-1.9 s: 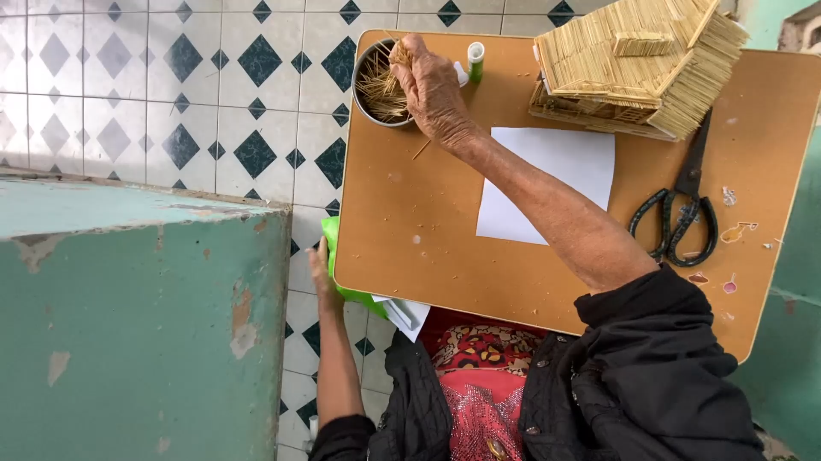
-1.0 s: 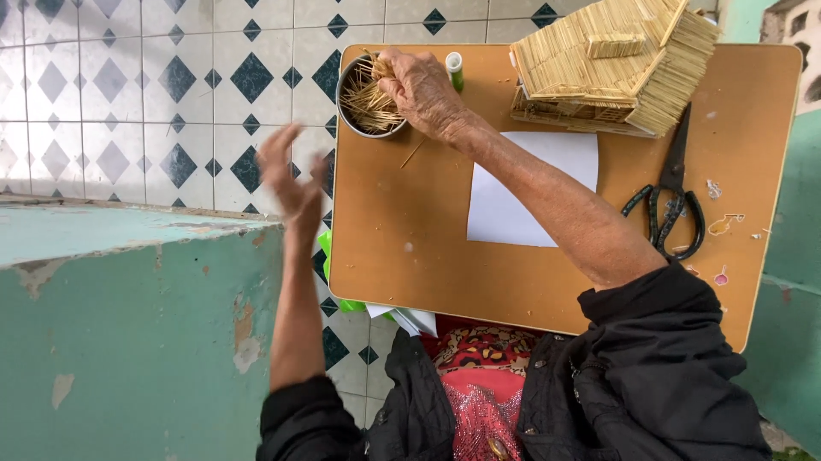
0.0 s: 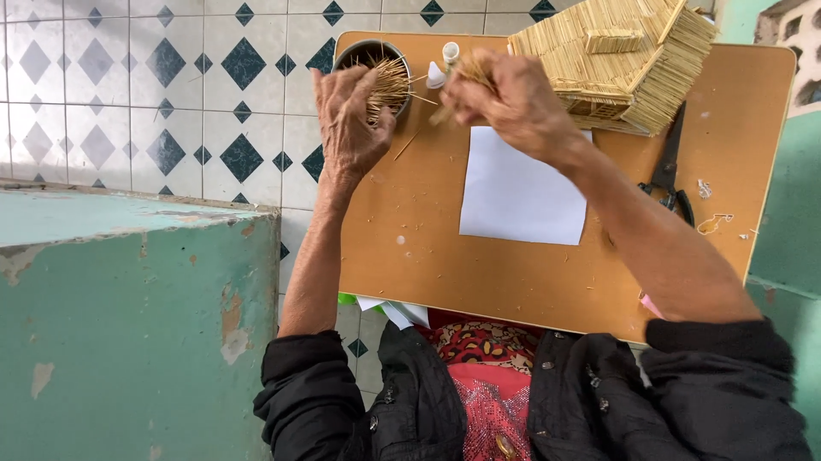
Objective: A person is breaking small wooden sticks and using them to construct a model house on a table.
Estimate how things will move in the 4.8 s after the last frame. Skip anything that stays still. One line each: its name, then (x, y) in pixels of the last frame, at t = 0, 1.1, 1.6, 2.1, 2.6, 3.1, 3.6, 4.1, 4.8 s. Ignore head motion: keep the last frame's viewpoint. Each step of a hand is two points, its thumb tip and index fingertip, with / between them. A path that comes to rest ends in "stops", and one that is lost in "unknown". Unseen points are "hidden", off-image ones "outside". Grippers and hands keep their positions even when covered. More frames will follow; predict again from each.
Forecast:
bundle of thin wooden sticks: (464, 79) (484, 154) (481, 165) (475, 160) (479, 149) (490, 141) (498, 138) (482, 146) (473, 150)
left hand: (383, 109)/(375, 68) (477, 149)/(482, 135) (466, 145)/(472, 137) (475, 151)/(469, 134) (475, 144)/(473, 128) (464, 138)/(485, 114) (489, 144)/(479, 116) (500, 144)/(491, 123) (478, 141)/(473, 125)
right hand: (454, 85)/(459, 101) (503, 171)/(496, 168) (494, 168)/(488, 162) (495, 155)/(493, 145) (485, 164)/(503, 149) (488, 156)/(500, 148) (488, 152)/(503, 152) (498, 156)/(489, 145) (519, 166)/(516, 154)

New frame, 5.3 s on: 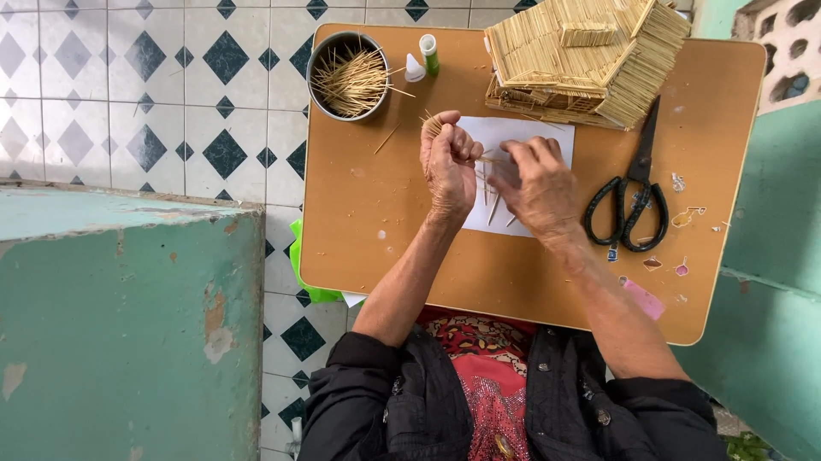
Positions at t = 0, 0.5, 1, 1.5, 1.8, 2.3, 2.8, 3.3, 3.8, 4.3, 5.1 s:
bundle of thin wooden sticks: (446, 137) (437, 139) (460, 149) (459, 149) (458, 150) (465, 138) (467, 142) (463, 143) (454, 144) (473, 163) (484, 151)
left hand: (448, 125)/(453, 113) (437, 128)/(438, 118) (457, 127)/(465, 124) (452, 132)/(460, 126) (449, 132)/(458, 124) (478, 132)/(470, 113) (458, 129)/(464, 119) (463, 128)/(470, 123) (449, 130)/(454, 121) (464, 144)/(474, 143) (484, 135)/(494, 132)
right hand: (489, 174)/(505, 151) (522, 163)/(523, 175) (488, 157)/(487, 149) (488, 178)/(499, 136) (486, 167)/(494, 160) (486, 156)/(502, 157) (512, 161)/(520, 168) (513, 166)/(516, 151) (512, 156)/(514, 155) (561, 129)/(557, 127) (545, 127)/(550, 125)

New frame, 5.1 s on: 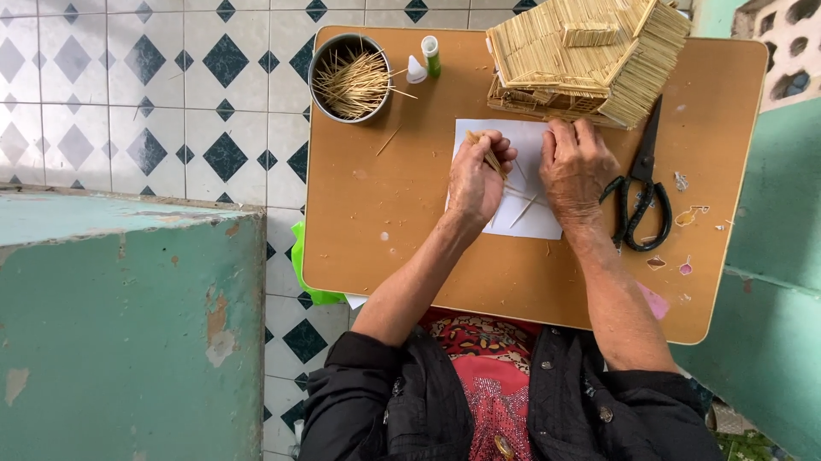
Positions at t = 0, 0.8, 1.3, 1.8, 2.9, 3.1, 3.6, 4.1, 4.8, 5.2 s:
bundle of thin wooden sticks: (486, 154) (489, 160) (488, 159) (492, 161) (480, 141) (481, 145) (492, 160) (492, 163) stops
black scissors: (639, 177) (639, 177) (639, 177) (646, 199) (635, 205) (655, 199) (678, 167) stops
left hand: (486, 138)/(495, 135) (491, 148)/(500, 148) (490, 148)/(501, 149) (496, 158)/(507, 156) (485, 135)/(494, 119) (487, 142)/(496, 126) (499, 156)/(512, 141) (496, 159)/(509, 146) (493, 165)/(506, 153) (494, 163)/(507, 153)
right hand: (547, 129)/(552, 127) (562, 140)/(554, 129) (591, 153)/(594, 140) (636, 185)/(649, 160) (616, 196)/(627, 164) (644, 186)/(660, 163) (669, 155)/(688, 129) (555, 125)/(555, 127) (555, 120)/(558, 134) (545, 140)/(556, 127)

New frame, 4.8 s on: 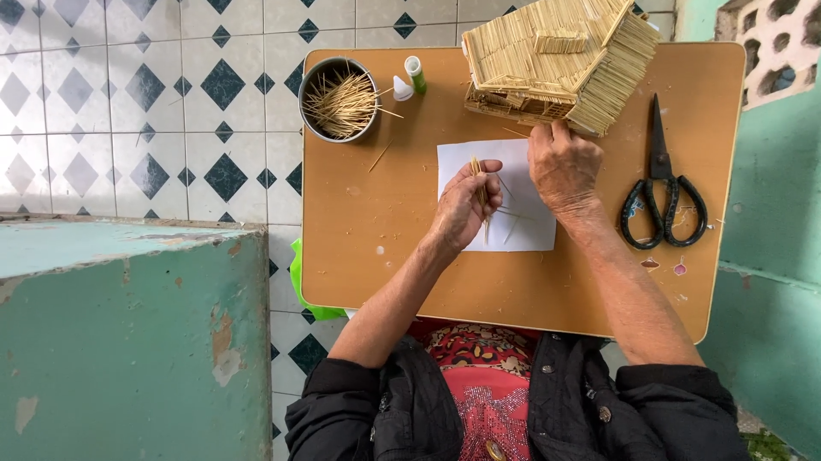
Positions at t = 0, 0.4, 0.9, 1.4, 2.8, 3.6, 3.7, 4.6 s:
bundle of thin wooden sticks: (480, 183) (480, 181) (480, 181) (481, 178) (403, 206) (418, 203) (421, 208) (453, 202)
left hand: (482, 176)/(494, 165) (483, 174)/(494, 164) (483, 174)/(495, 164) (492, 159)/(498, 160) (398, 193)/(404, 196) (409, 186)/(422, 189) (411, 192)/(422, 194) (435, 173)/(454, 181)
right hand: (539, 130)/(543, 144) (532, 149)/(541, 137) (534, 145)/(544, 152) (488, 179)/(500, 185) (406, 177)/(418, 162) (464, 208)/(494, 195) (476, 207)/(492, 198) (480, 203)/(492, 205)

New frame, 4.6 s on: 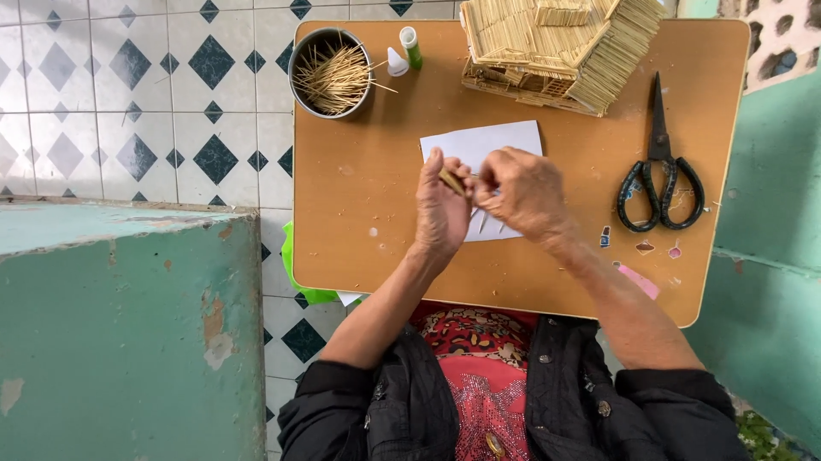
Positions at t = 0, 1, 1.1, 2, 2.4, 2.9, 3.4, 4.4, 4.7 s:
bundle of thin wooden sticks: (450, 181) (429, 174) (431, 174) (440, 159) (446, 175) (438, 180) (458, 176) (444, 180) (432, 172)
left hand: (432, 150)/(451, 159) (429, 157)/(436, 157) (433, 155)/(440, 158) (437, 140)/(447, 145) (442, 156)/(453, 159) (437, 163)/(445, 165) (451, 154)/(462, 160) (441, 156)/(452, 164) (437, 151)/(447, 160)
right hand: (478, 182)/(490, 184) (498, 156)/(501, 166) (499, 156)/(502, 163) (505, 210)/(481, 198) (502, 213)/(513, 216) (504, 197)/(509, 199) (508, 170)/(512, 174) (487, 195)/(485, 155) (488, 200)/(506, 156)

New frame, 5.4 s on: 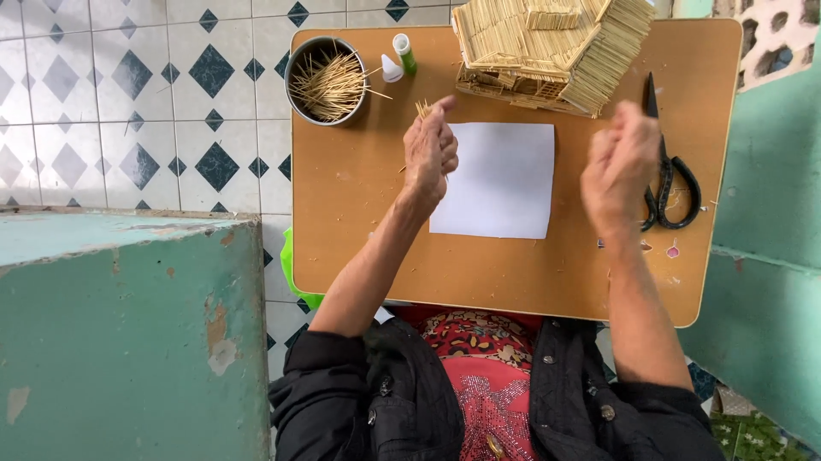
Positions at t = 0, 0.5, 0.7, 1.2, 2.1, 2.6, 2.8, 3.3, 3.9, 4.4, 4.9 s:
bundle of thin wooden sticks: (426, 128) (436, 105) (432, 108) (411, 148) (406, 194) (460, 213) (484, 222) hidden hidden (469, 178) (465, 180)
wooden stick model house: (550, 47) (549, 45) (544, 48) (515, 70) (501, 118) stops
left hand: (438, 108)/(454, 104) (448, 89)/(454, 78) (444, 93)/(452, 81) (422, 134)/(426, 115) (413, 185)/(416, 163) (489, 216)/(496, 211) (503, 215)/(503, 224) (499, 212)/(505, 210) (456, 177)/(468, 171) (443, 153)/(481, 145) (441, 164)/(480, 153)
right hand: (617, 132)/(620, 109) (599, 114)/(607, 101) (594, 115)/(604, 100) (573, 138)/(581, 127) (561, 170)/(568, 160) (513, 223)/(509, 207) (477, 233)/(482, 196) (480, 218)/(472, 212) (524, 201)/(518, 190) (479, 189)/(481, 172) (472, 195)/(486, 182)

